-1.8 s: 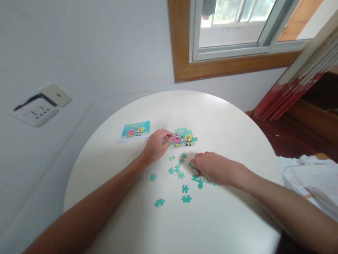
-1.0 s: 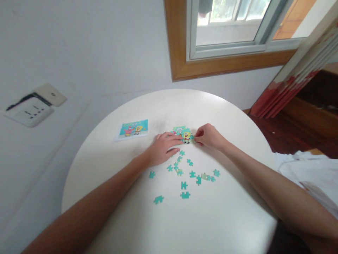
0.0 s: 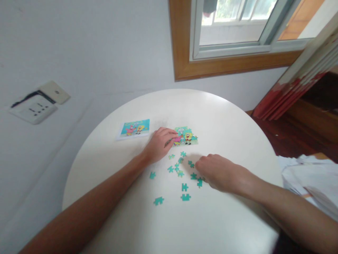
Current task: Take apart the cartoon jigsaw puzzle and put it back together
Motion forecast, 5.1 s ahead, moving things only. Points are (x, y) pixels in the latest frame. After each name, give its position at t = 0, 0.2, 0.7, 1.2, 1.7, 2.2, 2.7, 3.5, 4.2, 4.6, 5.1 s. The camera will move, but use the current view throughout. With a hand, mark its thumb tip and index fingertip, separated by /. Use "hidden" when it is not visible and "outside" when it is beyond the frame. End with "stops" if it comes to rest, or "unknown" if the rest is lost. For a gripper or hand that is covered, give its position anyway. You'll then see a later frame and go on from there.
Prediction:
green and yellow jigsaw piece: (204, 177) (203, 176) (200, 153) (197, 133) (199, 133) (198, 138) (198, 140) (198, 142) (198, 142) hidden hidden
teal edge jigsaw piece: (200, 183) (200, 183) (200, 183) (200, 183) (200, 183) (200, 183) (200, 183) (200, 183) (199, 183) (199, 137) (199, 136)
right hand: (209, 174)/(203, 177) (205, 172)/(199, 176) (205, 163)/(199, 163) (200, 134)/(196, 135) (201, 132)/(200, 135) (200, 139)/(200, 140) (200, 140)/(199, 141) (193, 175)/(194, 182) (200, 183)/(196, 182) (201, 142)/(199, 144) (199, 135)/(199, 137)

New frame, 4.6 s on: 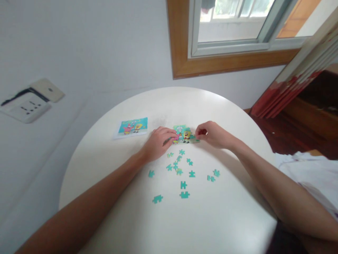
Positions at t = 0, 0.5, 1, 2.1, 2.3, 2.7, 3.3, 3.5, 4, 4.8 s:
teal notched jigsaw piece: (183, 185) (183, 185) (183, 185) (183, 185) (183, 185) (182, 185) (181, 145) (179, 144) (165, 139) (166, 139)
left hand: (174, 139)/(179, 138) (175, 139)/(180, 138) (175, 139)/(180, 138) (176, 144)/(181, 140) (176, 141)/(181, 138) (166, 131)/(171, 130) (180, 148)/(182, 148) (178, 145)/(178, 146) (167, 139)/(166, 139) (166, 138)/(164, 136)
right hand: (200, 140)/(197, 142) (197, 133)/(197, 135) (196, 134)/(197, 136) (196, 135)/(196, 135) (188, 148)/(187, 149) (184, 186)/(183, 186) (184, 149)/(183, 147) (182, 147)/(181, 145) (186, 147)/(182, 151) (190, 135)/(188, 139)

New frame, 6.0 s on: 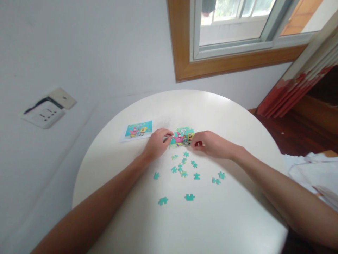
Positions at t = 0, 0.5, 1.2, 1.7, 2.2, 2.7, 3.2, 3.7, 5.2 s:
small teal jigsaw piece: (194, 164) (193, 163) (197, 132) (197, 133) (196, 135) (196, 135) hidden hidden hidden
teal jigsaw piece with yellow lettering: (184, 174) (184, 174) (184, 174) (184, 174) (184, 174) (184, 174) (184, 174) (183, 173) (171, 146)
left hand: (170, 137)/(173, 137) (173, 138)/(176, 138) (180, 147)/(188, 142) (180, 147)/(187, 142) (175, 138)/(180, 134) (167, 135)/(171, 131) (168, 135)/(172, 132) (169, 136)/(173, 132) (160, 130)/(165, 128)
right hand: (196, 148)/(193, 151) (198, 165)/(196, 164) (197, 131)/(197, 133) (197, 131)/(197, 132) (205, 126)/(204, 130) (205, 128)/(203, 131) (192, 147)/(190, 149) (186, 177)/(185, 175) (171, 151)/(168, 153)

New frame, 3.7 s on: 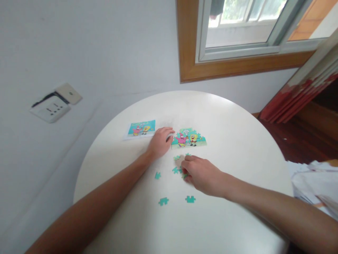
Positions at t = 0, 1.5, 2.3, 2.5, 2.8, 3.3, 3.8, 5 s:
teal jigsaw piece with yellow lettering: (185, 174) (174, 147) (179, 130) (179, 131) (179, 132) (180, 131) (180, 131) hidden
light green lettered jigsaw piece: (177, 158) (177, 158) (177, 158) (177, 158) (177, 158) (177, 158) (167, 155) (174, 130)
left hand: (172, 136)/(176, 133) (163, 129)/(168, 128) (173, 137)/(180, 137) (174, 140)/(182, 139) (174, 140)/(183, 139) (173, 137)/(179, 136) (166, 157)/(165, 151) (175, 130)/(175, 130)
right hand: (187, 179)/(186, 176) (173, 151)/(170, 154) (179, 127)/(179, 128) (179, 128)/(178, 130) (180, 129)/(178, 130) (185, 120)/(182, 121) (196, 135)/(192, 137) (195, 137)/(192, 133)

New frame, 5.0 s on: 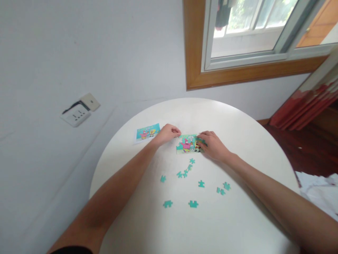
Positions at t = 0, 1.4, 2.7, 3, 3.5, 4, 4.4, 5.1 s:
teal and yellow jigsaw piece: (190, 167) (190, 165) (178, 136) (179, 136) hidden hidden hidden hidden
teal knobbed jigsaw piece: (180, 174) (180, 174) (180, 174) (180, 174) (180, 174) (180, 174) (183, 172) (175, 143)
left hand: (180, 135)/(181, 135) (191, 169)/(191, 165) (178, 135)/(179, 136) (178, 135)/(179, 135) (181, 143)/(183, 145) (189, 186)/(187, 170) (188, 178)/(188, 175) (177, 145)/(175, 145)
right hand: (199, 143)/(196, 139) (200, 141)/(197, 139) (198, 142)/(196, 139) (199, 142)/(196, 139) (202, 140)/(197, 138) (201, 141)/(196, 138) (200, 142)/(196, 138) (195, 150)/(191, 142)

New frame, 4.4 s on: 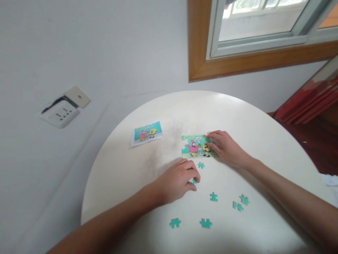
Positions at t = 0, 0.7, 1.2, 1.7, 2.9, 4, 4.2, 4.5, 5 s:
teal knobbed jigsaw piece: (191, 181) (181, 146) (179, 146) (180, 149) hidden hidden hidden hidden hidden
small teal jigsaw piece: (201, 165) (201, 165) (201, 165) (201, 165) (202, 169) (215, 138) (213, 139) (211, 143) (211, 143)
partly assembled cartoon jigsaw puzzle: (199, 146) (198, 150) (196, 152) (196, 151) (196, 152) (197, 152) stops
left hand: (198, 188)/(198, 185) (183, 149)/(181, 148) (180, 146)/(180, 145) (174, 148)/(183, 148) (181, 147)/(185, 145) (192, 162)/(194, 148) stops
right hand: (210, 144)/(205, 139) (204, 154)/(199, 145) (203, 157)/(198, 146) (203, 157)/(198, 146) (203, 173)/(203, 176) (216, 136)/(216, 138) (214, 139)/(212, 141) (213, 142)/(212, 143) (215, 142)/(210, 143)

